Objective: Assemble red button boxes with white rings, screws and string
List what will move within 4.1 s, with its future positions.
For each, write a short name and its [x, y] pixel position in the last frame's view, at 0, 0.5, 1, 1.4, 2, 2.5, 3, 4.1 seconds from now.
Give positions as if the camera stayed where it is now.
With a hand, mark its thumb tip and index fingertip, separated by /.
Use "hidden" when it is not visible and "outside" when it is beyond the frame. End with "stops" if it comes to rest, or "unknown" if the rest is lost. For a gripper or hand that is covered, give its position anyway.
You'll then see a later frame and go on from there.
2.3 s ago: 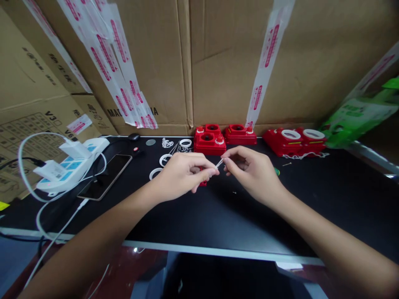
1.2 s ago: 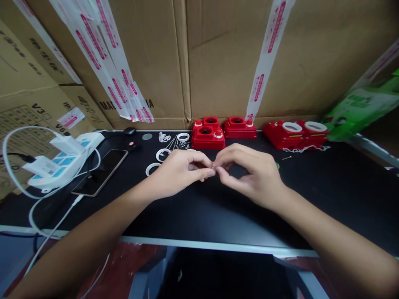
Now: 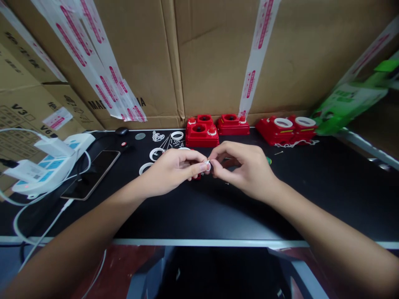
left hand: [211, 167]/[210, 173] [209, 162]/[208, 167] [209, 166]/[206, 170] [209, 164]/[207, 167] [205, 164]/[209, 163] [205, 162]/[207, 164] [205, 165]/[209, 167] [210, 158]/[205, 159]
right hand: [211, 163]/[211, 164] [212, 165]/[210, 167] [211, 166]/[210, 168] [209, 166]/[211, 169] [204, 164]/[212, 172] [205, 163]/[214, 171] [205, 163]/[215, 174] [205, 161]/[206, 160]

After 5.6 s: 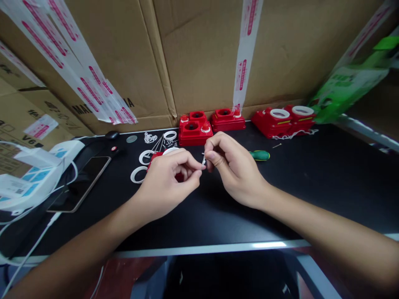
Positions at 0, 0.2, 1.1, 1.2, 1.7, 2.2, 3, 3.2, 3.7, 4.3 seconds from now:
red button box with white ring: [168, 162] [168, 162] [189, 164] [177, 157] [114, 89] [195, 161] [285, 85] [275, 95] [257, 113] [260, 112]
white string with small pin: [204, 160] [203, 162] [215, 156] [209, 150] [185, 122] [231, 168] [309, 91] [298, 92] [274, 105] [278, 104]
red button box without ring: [228, 120] [228, 120] [228, 120] [228, 120] [228, 120] [228, 120] [232, 120] [232, 121] [233, 128] [234, 123]
left hand: [199, 173]/[201, 173] [200, 174]/[203, 178] [182, 177]/[185, 141] [172, 162]/[175, 128] [87, 96]/[103, 79] [183, 170]/[183, 139] [221, 119]/[226, 113] [223, 120]/[227, 116] [234, 122]/[234, 118] [228, 126]/[231, 116]
right hand: [208, 151]/[208, 159] [207, 152]/[208, 160] [215, 131]/[215, 134] [216, 135]/[212, 136] [197, 161]/[202, 172] [219, 140]/[209, 144] [272, 100]/[295, 96] [261, 108]/[287, 103] [248, 124]/[271, 112] [250, 122]/[274, 110]

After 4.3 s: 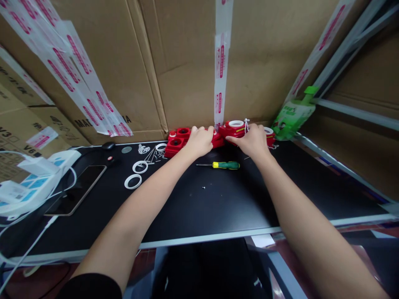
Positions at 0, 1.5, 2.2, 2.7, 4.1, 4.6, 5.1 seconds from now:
red button box with white ring: [233, 131] [229, 140] stops
white string with small pin: [246, 125] [259, 126] [235, 132] [240, 140] hidden hidden hidden
red box cover with round hole: [178, 145] [178, 145] [178, 145] [178, 145] [178, 145] [178, 145] [168, 151]
red button box without ring: [214, 139] [202, 141] stops
left hand: [210, 141]/[212, 133] [224, 152]/[228, 143] [224, 154]/[231, 144] [227, 155]/[229, 149] [144, 144]/[150, 139] [149, 157]/[148, 152] [150, 157]/[153, 155]
right hand: [227, 138]/[245, 130] [260, 116]/[256, 115] [236, 130]/[235, 123] [245, 131]/[243, 134] [210, 164]/[207, 161] [197, 160]/[197, 149] [183, 161]/[188, 141]

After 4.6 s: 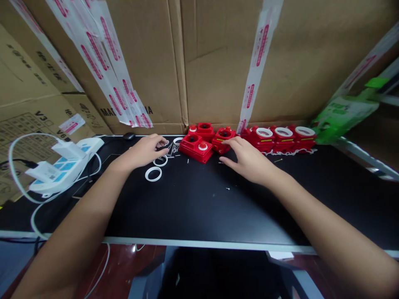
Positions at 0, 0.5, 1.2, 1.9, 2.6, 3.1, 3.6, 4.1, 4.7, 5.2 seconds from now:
red box cover with round hole: [196, 145] [197, 145] [215, 148] [211, 153] [197, 167] [195, 167] [172, 214] [193, 179] [198, 180] [198, 180]
red box base with switch: [195, 154] [195, 154] [213, 158] [209, 162] [195, 177] [195, 176] [197, 153] stops
white plastic ring: [160, 160] [160, 160] [160, 160] [160, 160] [160, 160] [160, 160] [162, 139] [170, 142] [190, 174] [190, 176]
left hand: [169, 150]/[167, 145] [170, 151]/[172, 149] [174, 153]/[176, 152] [186, 163]/[191, 160] [165, 158]/[161, 154] [163, 166]/[165, 155] [168, 145]/[165, 133] [173, 149]/[173, 136] [191, 183]/[197, 170] [191, 182]/[195, 174]
right hand: [221, 158]/[220, 146] [204, 158]/[211, 137] [223, 161]/[227, 144] [225, 165]/[221, 146] [215, 180]/[208, 159] [201, 180]/[200, 156] [189, 232]/[177, 195] [199, 193]/[197, 173] [227, 148]/[228, 157] [207, 173]/[205, 171]

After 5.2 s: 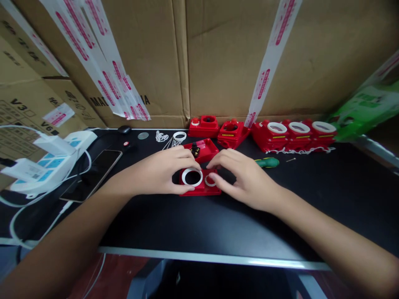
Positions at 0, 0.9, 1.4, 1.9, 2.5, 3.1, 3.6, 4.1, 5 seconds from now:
red box cover with round hole: [201, 182] [207, 185] [206, 185] [207, 185] [207, 186] [207, 184] [209, 182] stops
white plastic ring: [192, 177] [201, 179] [200, 178] [200, 179] [201, 179] [201, 178] [203, 177] stops
left hand: [193, 184]/[198, 174] [196, 187]/[202, 170] [198, 189]/[202, 171] [198, 188]/[201, 171] [196, 189]/[202, 173] [197, 193]/[201, 172] [199, 190]/[204, 170] [205, 194]/[206, 169] [204, 197]/[202, 173]
right hand: [212, 175]/[209, 172] [206, 189]/[208, 186] [205, 191]/[207, 186] [206, 190]/[209, 185] [205, 192]/[207, 187] [207, 190]/[207, 188] [210, 185]/[207, 187] [218, 190]/[201, 189] [223, 180]/[215, 182]

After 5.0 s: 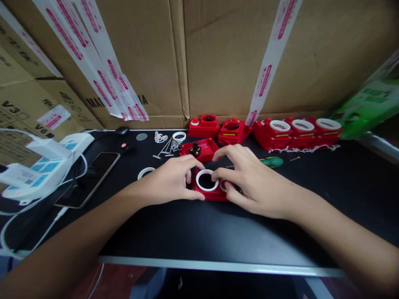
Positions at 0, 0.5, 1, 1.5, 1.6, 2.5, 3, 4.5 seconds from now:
red box cover with round hole: [213, 186] [213, 187] [217, 195] [217, 190] [217, 191] [218, 196] [216, 192] [215, 192]
white plastic ring: [207, 180] [208, 180] [212, 189] [211, 184] [212, 185] [213, 189] [211, 187] [210, 185]
left hand: [206, 200]/[204, 175] [208, 200]/[202, 179] [209, 209]/[209, 183] [210, 202]/[206, 179] [212, 203]/[204, 181] [211, 209]/[206, 184] [207, 204]/[207, 180] [208, 206]/[207, 178]
right hand: [226, 183]/[217, 185] [222, 206]/[206, 199] [220, 195]/[212, 193] [222, 193]/[221, 199] [220, 201]/[217, 204] [214, 202]/[219, 207] [213, 199]/[221, 203] [207, 205]/[219, 196]

